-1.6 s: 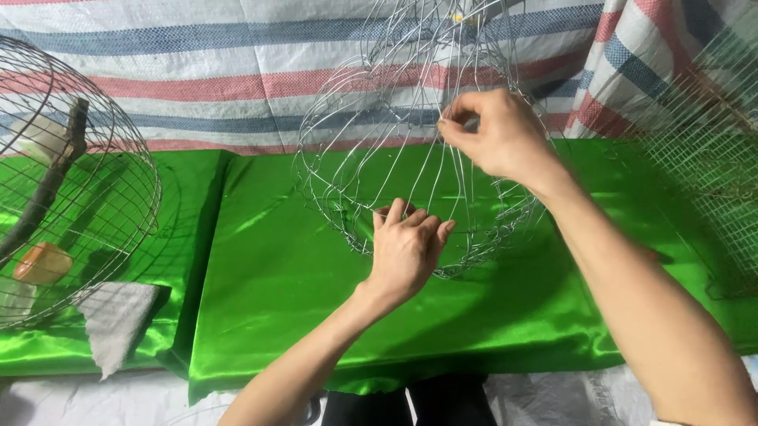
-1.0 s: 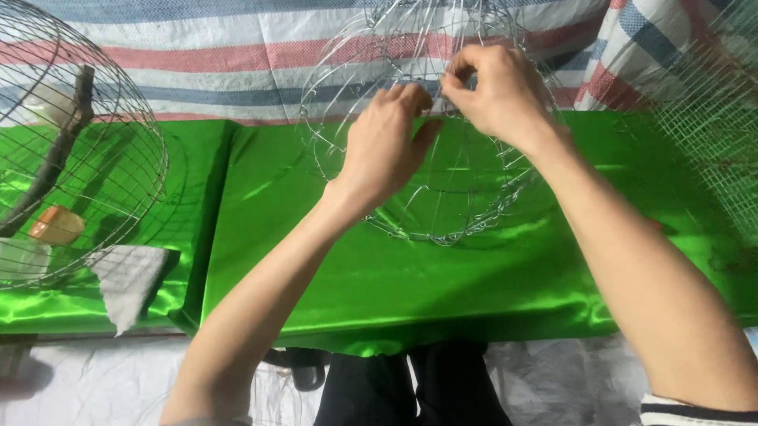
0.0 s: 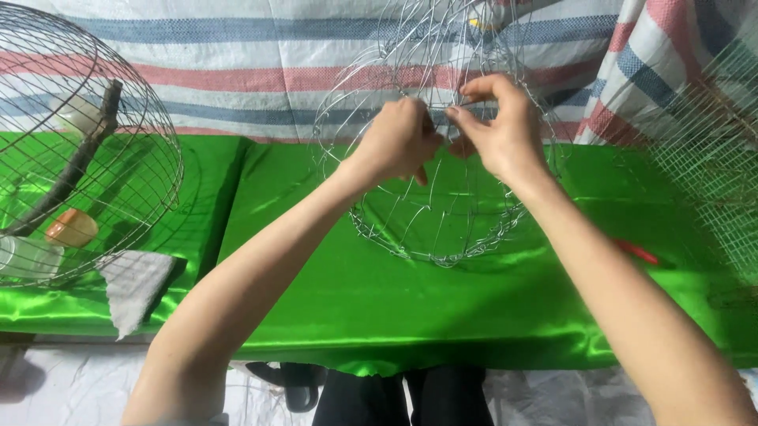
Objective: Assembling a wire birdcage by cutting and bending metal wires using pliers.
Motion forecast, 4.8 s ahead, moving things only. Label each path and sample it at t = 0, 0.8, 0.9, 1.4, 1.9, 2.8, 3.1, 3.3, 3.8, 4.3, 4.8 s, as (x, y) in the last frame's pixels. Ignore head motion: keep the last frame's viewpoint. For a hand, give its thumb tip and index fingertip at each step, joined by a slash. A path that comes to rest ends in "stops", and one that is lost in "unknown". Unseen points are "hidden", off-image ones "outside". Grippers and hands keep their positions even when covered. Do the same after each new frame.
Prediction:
left hand: (433, 129)/(429, 143) (443, 119)/(436, 91) (446, 122)/(438, 96) (451, 125)/(433, 109) (441, 124)/(436, 105) (435, 117)/(435, 105) (421, 122)/(429, 91) (417, 116)/(435, 71) (446, 121)/(445, 98) (451, 117)/(442, 105) (435, 112)/(447, 102)
right hand: (455, 112)/(464, 95) (471, 118)/(462, 114) (470, 115)/(462, 112) (463, 110)/(457, 100) (468, 113)/(462, 108) (465, 113)/(470, 124) (471, 109)/(470, 126) (472, 111)/(468, 124) (473, 106)/(471, 119) (473, 110)/(467, 117) (464, 111)/(462, 106)

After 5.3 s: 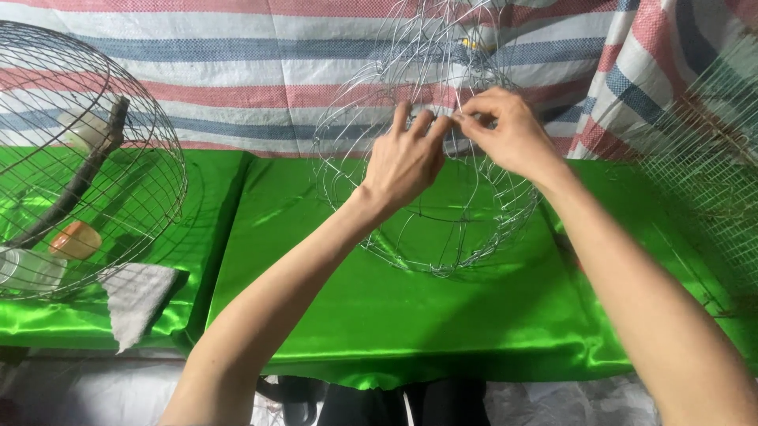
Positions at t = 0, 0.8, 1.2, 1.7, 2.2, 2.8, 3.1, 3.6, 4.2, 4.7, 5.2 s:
left hand: (434, 143)/(445, 126) (433, 138)/(451, 112) (436, 140)/(452, 120) (438, 142)/(449, 134) (438, 140)/(444, 140) (472, 172)/(451, 164) (461, 168)/(449, 166) (454, 166)/(448, 167) (450, 165)/(448, 159) (446, 144)/(443, 152) (445, 143)/(450, 139)
right hand: (465, 123)/(460, 121) (467, 104)/(462, 106) (459, 104)/(460, 103) (465, 112)/(463, 110) (462, 116)/(462, 119) (452, 114)/(453, 117) (462, 116)/(458, 111) (464, 179)/(465, 166) (457, 190)/(445, 171) (451, 182)/(439, 175) (447, 184)/(439, 181)

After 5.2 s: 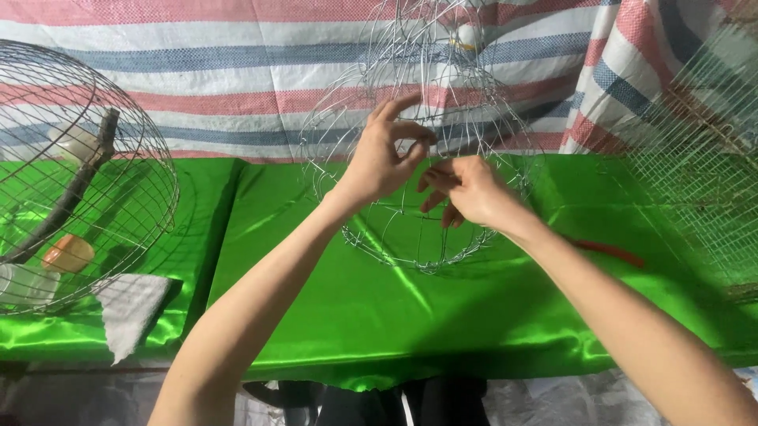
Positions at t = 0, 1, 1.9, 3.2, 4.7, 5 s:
unfinished silver wire birdcage frame: (423, 143) (418, 144) (416, 147) (421, 158) (404, 166) (404, 160)
left hand: (427, 144)/(432, 140) (438, 144)/(418, 141) (436, 138)/(422, 149) (464, 179)/(442, 171) (441, 192)/(423, 197) (431, 204)/(421, 196)
right hand: (430, 184)/(423, 182) (440, 178)/(435, 175) (450, 222)/(444, 206) (454, 243)/(460, 245) (427, 166)/(436, 145) (434, 168)/(434, 151)

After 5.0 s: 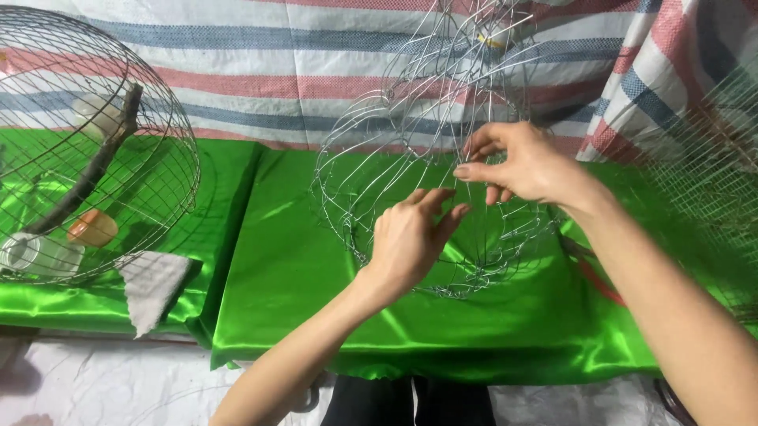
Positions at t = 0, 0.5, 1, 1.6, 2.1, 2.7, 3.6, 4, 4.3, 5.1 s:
unfinished silver wire birdcage frame: (438, 163) (449, 145) (454, 142) (453, 142) (451, 138) (457, 140) (455, 147) (452, 146) stops
left hand: (463, 210)/(452, 200) (450, 172)/(434, 158) (441, 161)/(436, 149) (467, 172)/(435, 159) (464, 171)/(434, 160) (456, 157)/(455, 148) (456, 132)/(461, 121) (455, 141)/(445, 133) (459, 155)/(464, 143) (470, 186)/(458, 175)
right hand: (469, 174)/(468, 156) (476, 176)/(471, 138) (484, 176)/(485, 129) (482, 179)/(476, 152) (479, 168)/(473, 156) (489, 172)/(472, 163) (486, 158)/(479, 165) (480, 154)/(474, 164) (476, 156)/(472, 164) (467, 152)/(472, 156)

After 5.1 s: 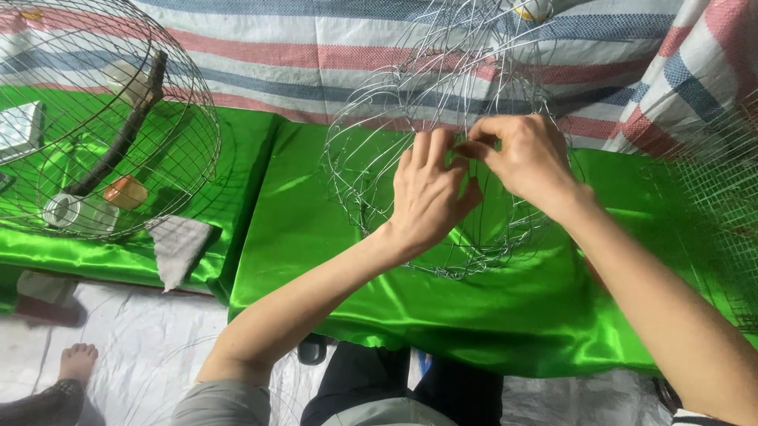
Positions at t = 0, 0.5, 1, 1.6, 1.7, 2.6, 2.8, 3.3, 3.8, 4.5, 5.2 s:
left hand: (470, 181)/(459, 169) (470, 178)/(459, 168) (450, 166)/(460, 154) (446, 165)/(458, 141) (444, 166)/(461, 133) (476, 177)/(464, 135) (478, 177)/(463, 135) (470, 159)/(461, 141) (463, 150)/(453, 145) (460, 133)/(448, 125) (463, 135)/(450, 125)
right hand: (469, 147)/(474, 151) (469, 152)/(474, 152) (473, 146)/(471, 146) (468, 148)/(469, 147) (472, 148)/(470, 147) (470, 150)/(469, 139) (470, 148)/(471, 142) (469, 145)/(469, 143) (488, 152)/(472, 143) (491, 259)/(505, 234) (470, 249)/(489, 237)

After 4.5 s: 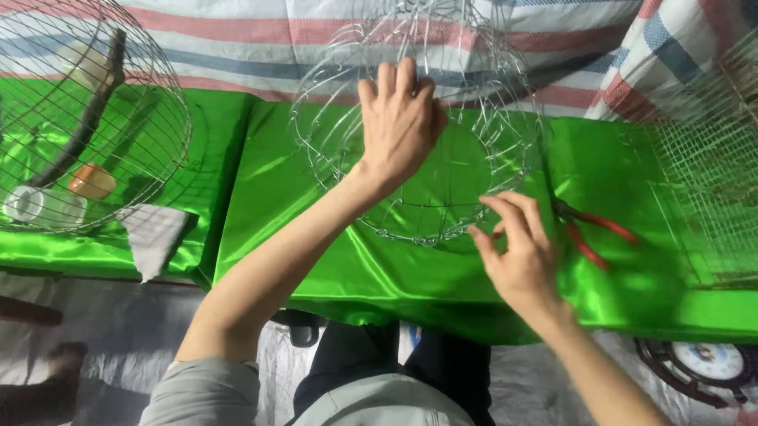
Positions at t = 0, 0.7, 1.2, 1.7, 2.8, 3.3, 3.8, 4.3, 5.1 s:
unfinished silver wire birdcage frame: (420, 112) (421, 122) (420, 120) (420, 120) (416, 95) stops
left hand: (434, 100)/(421, 93) (438, 102)/(424, 93) (435, 104)/(421, 93) (435, 101)/(420, 91) (413, 55)/(399, 55) (404, 59)/(390, 60) (419, 45)/(410, 41) (420, 46)/(412, 41) (424, 54)/(413, 50)
right hand: (470, 228)/(482, 202) (449, 221)/(468, 207) (470, 216)/(481, 202) (472, 240)/(484, 221) (431, 232)/(436, 226) (438, 233)/(443, 220) (426, 242)/(418, 238) (424, 227)/(411, 223) (418, 230)/(412, 224)

